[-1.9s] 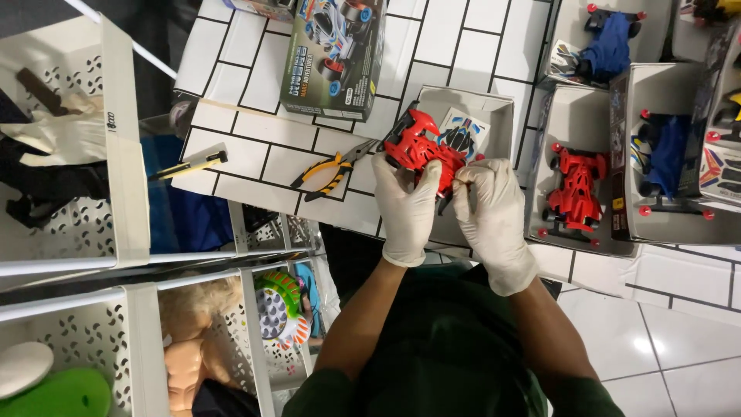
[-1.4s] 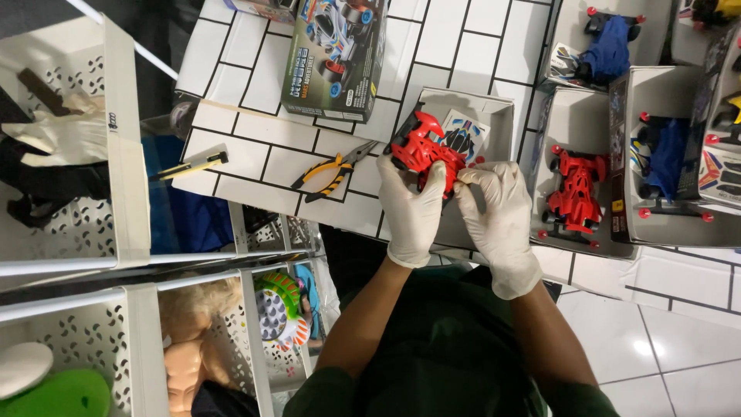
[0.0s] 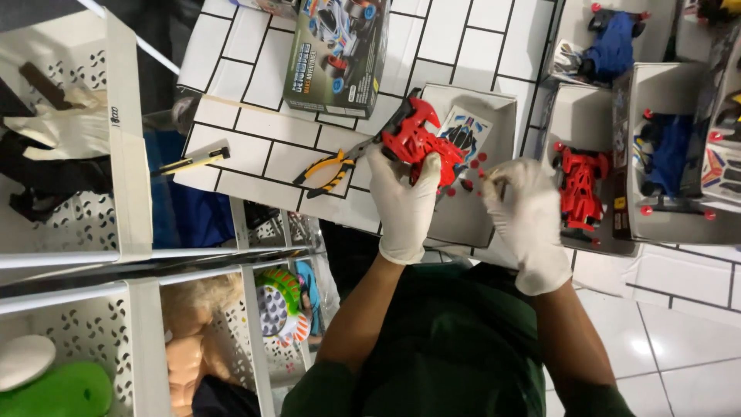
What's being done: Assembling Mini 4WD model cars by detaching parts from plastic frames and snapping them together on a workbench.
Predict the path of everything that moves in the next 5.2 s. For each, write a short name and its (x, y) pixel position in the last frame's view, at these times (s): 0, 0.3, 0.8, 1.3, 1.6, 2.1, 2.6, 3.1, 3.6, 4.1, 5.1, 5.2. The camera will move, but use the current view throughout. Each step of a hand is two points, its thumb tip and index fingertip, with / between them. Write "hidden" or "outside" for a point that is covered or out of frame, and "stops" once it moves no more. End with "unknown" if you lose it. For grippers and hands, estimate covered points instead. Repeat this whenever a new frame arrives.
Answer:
red car body shell: (421, 142) (430, 146) (434, 155) (448, 175) (448, 181) (461, 165) (466, 169) stops
black car chassis: (417, 147) (425, 153) (431, 158) (443, 177) (444, 181) (398, 168) (433, 179) (439, 183) (441, 182) (415, 167) (413, 131) (434, 134)
small silver motor: hidden hidden hidden hidden hidden (409, 190) (429, 207) (440, 211) (439, 211) (427, 192) (419, 161) (437, 165)
left hand: (436, 155)/(402, 141) (439, 157)/(408, 139) (436, 164)/(414, 131) (430, 158)/(427, 127) (433, 156)/(430, 131) (374, 153)/(374, 134) (414, 167)/(419, 150) (425, 154)/(434, 142) (425, 155)/(432, 142) (387, 145)/(393, 136) (430, 159)/(428, 145) (454, 165)/(453, 150)
right hand: (491, 179)/(495, 180) (492, 171)/(489, 169) (423, 202)/(447, 162) (453, 204)/(475, 175) (450, 211)/(468, 190) (464, 180)/(483, 163) (429, 182)/(442, 190) (439, 184)/(450, 177) (437, 180)/(447, 178) (479, 180)/(479, 148) (516, 156)/(499, 151) (506, 158)/(474, 156)

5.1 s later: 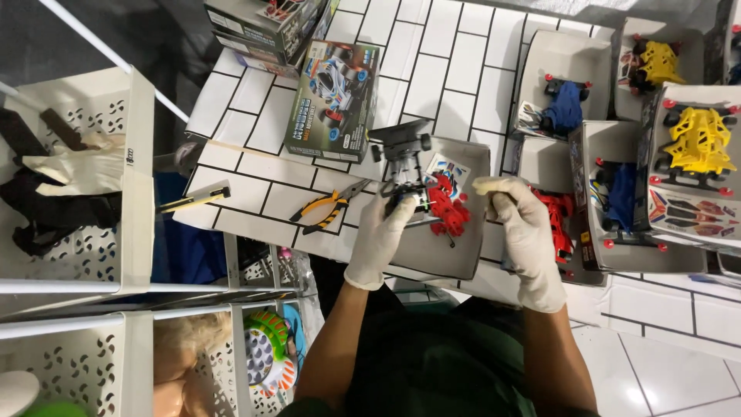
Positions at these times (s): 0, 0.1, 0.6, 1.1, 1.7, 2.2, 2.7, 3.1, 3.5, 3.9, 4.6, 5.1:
black car chassis: (405, 168) (421, 170) (481, 164) (427, 188) (437, 180) (421, 190) stops
small silver motor: (409, 197) (425, 201) (470, 191) (432, 214) hidden hidden hidden hidden hidden (415, 220) hidden hidden
left hand: (418, 196)/(415, 184) (439, 200)/(438, 188) (368, 193)/(382, 194) (426, 210)/(419, 203) (433, 202)/(420, 200) (454, 220)/(447, 217) (453, 214)/(447, 210) (464, 221)/(457, 217) (436, 219)/(443, 210) (393, 190)/(400, 189) (436, 225)/(437, 195) (440, 218)/(437, 214)
right hand: (492, 193)/(478, 190) (484, 195)/(456, 194) (477, 194)/(478, 204) (443, 210)/(448, 207) (462, 218)/(470, 205) (452, 217)/(457, 206) (450, 218)/(462, 209) (465, 213)/(470, 210) (479, 207)/(470, 179) (447, 253)/(451, 253) (437, 234)/(442, 222) (447, 221)/(450, 214)

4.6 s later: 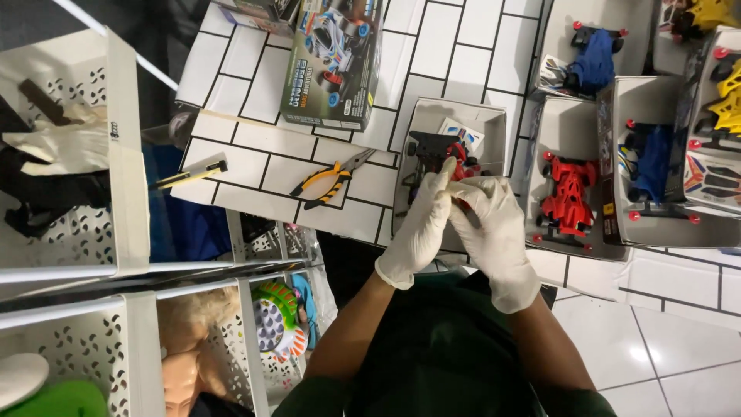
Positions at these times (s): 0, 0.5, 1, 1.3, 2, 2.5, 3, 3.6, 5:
black car chassis: (427, 161) (427, 161) (427, 161) (427, 161) (431, 169) (429, 169) (426, 152) (447, 167) (429, 167)
yellow and black pliers: (335, 175) (335, 175) (335, 175) (335, 175) hidden hidden hidden hidden (330, 189)
small silver motor: hidden hidden hidden hidden (430, 195) (435, 192) (449, 172) (489, 171) (262, 204)
small black plastic clip: hidden (457, 189) (469, 190) (487, 178) hidden hidden hidden hidden hidden
left hand: (444, 197)/(446, 164) (448, 190)/(445, 185) (463, 195)/(460, 190) (440, 176)/(440, 166) (413, 176)/(404, 156) (424, 163)/(416, 151) (423, 166)/(408, 157) (457, 156)/(442, 128) (271, 210)/(265, 200)
right hand: (445, 206)/(451, 193) (456, 192)/(460, 185) (475, 192)/(474, 191) (505, 177)/(487, 169) (459, 161)/(463, 147) (470, 157)/(494, 140) (439, 184)/(462, 150) (484, 174)/(502, 169) (341, 193)/(328, 198)

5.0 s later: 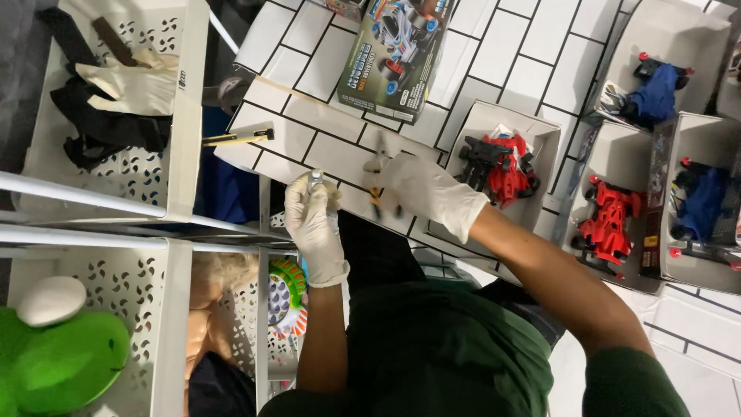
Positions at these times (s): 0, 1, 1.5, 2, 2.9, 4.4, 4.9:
black car chassis: (477, 168) (477, 168) (477, 168) (477, 168) (477, 168) (477, 168) (497, 168)
yellow and black pliers: (379, 176) (511, 175) (531, 207) (541, 232) (567, 260) (394, 159) (398, 158)
small silver motor: (315, 178) (424, 168) (477, 180) hidden hidden hidden hidden
left hand: (322, 186)/(318, 175) (429, 174)/(428, 162) (484, 189)/(484, 173) (510, 190)/(513, 196) (530, 192)/(529, 185) (397, 139)/(390, 133) (451, 138)/(443, 127)
right hand: (387, 183)/(372, 185) (495, 198)/(508, 186) (515, 223)/(529, 216) (531, 245)/(542, 249) (560, 282)/(570, 286) (482, 218)/(487, 211) (497, 225)/(504, 225)

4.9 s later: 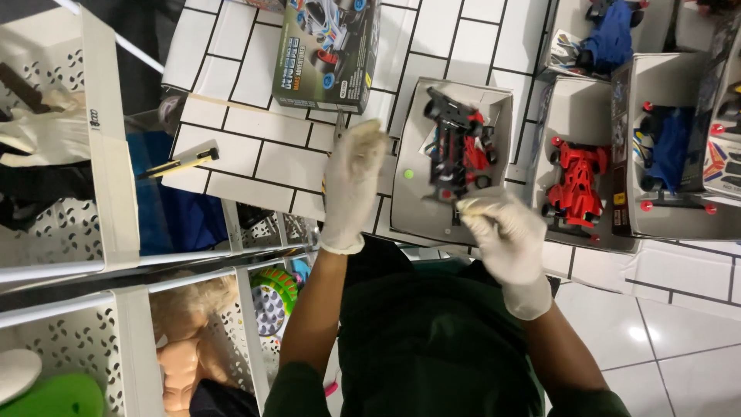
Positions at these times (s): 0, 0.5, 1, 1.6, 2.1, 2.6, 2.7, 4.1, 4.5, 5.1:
black car chassis: (449, 153) (450, 180) (450, 173) (449, 165) (442, 161) stops
left hand: (386, 134)/(381, 122) (455, 157)/(448, 147) (457, 142)/(452, 129) (480, 160)/(467, 149) (454, 175)/(446, 183) (449, 174)/(448, 162) (455, 180)/(454, 167) (438, 164)/(468, 163) (440, 182)/(444, 148) (465, 188)/(460, 180)
right hand: (457, 214)/(462, 213) (495, 162)/(499, 144) (480, 132)/(492, 103) (465, 156)/(479, 135) (444, 189)/(444, 183) (445, 196)/(460, 163) (439, 194)/(451, 171) (500, 157)/(488, 141) (444, 195)/(455, 183) (463, 186)/(469, 182)

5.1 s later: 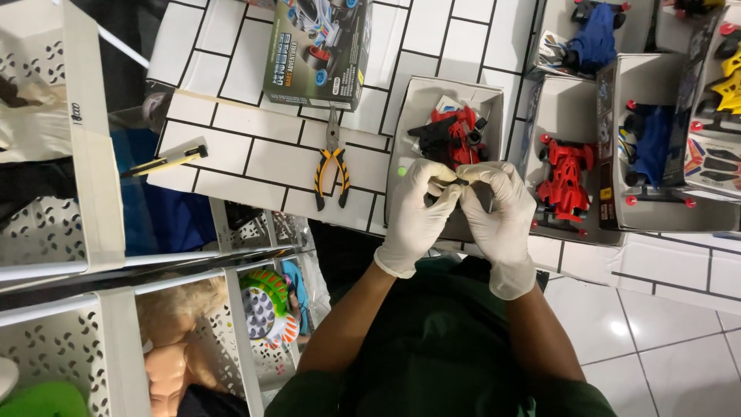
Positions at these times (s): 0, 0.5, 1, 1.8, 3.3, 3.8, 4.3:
black car chassis: (437, 151) (437, 151) (437, 151) (436, 181) (443, 171) (436, 172) (436, 173)
left hand: (457, 183)/(453, 175) (476, 187)/(472, 175) (419, 173)/(416, 161) (419, 182)/(415, 170) (462, 178)/(451, 131) (443, 184)/(435, 148) (441, 184)/(441, 148)
right hand: (456, 181)/(462, 176) (485, 176)/(484, 174) (472, 156)/(471, 122) (433, 158)/(431, 137) (443, 160)/(436, 142) (429, 172)/(429, 149) (447, 152)/(433, 135)

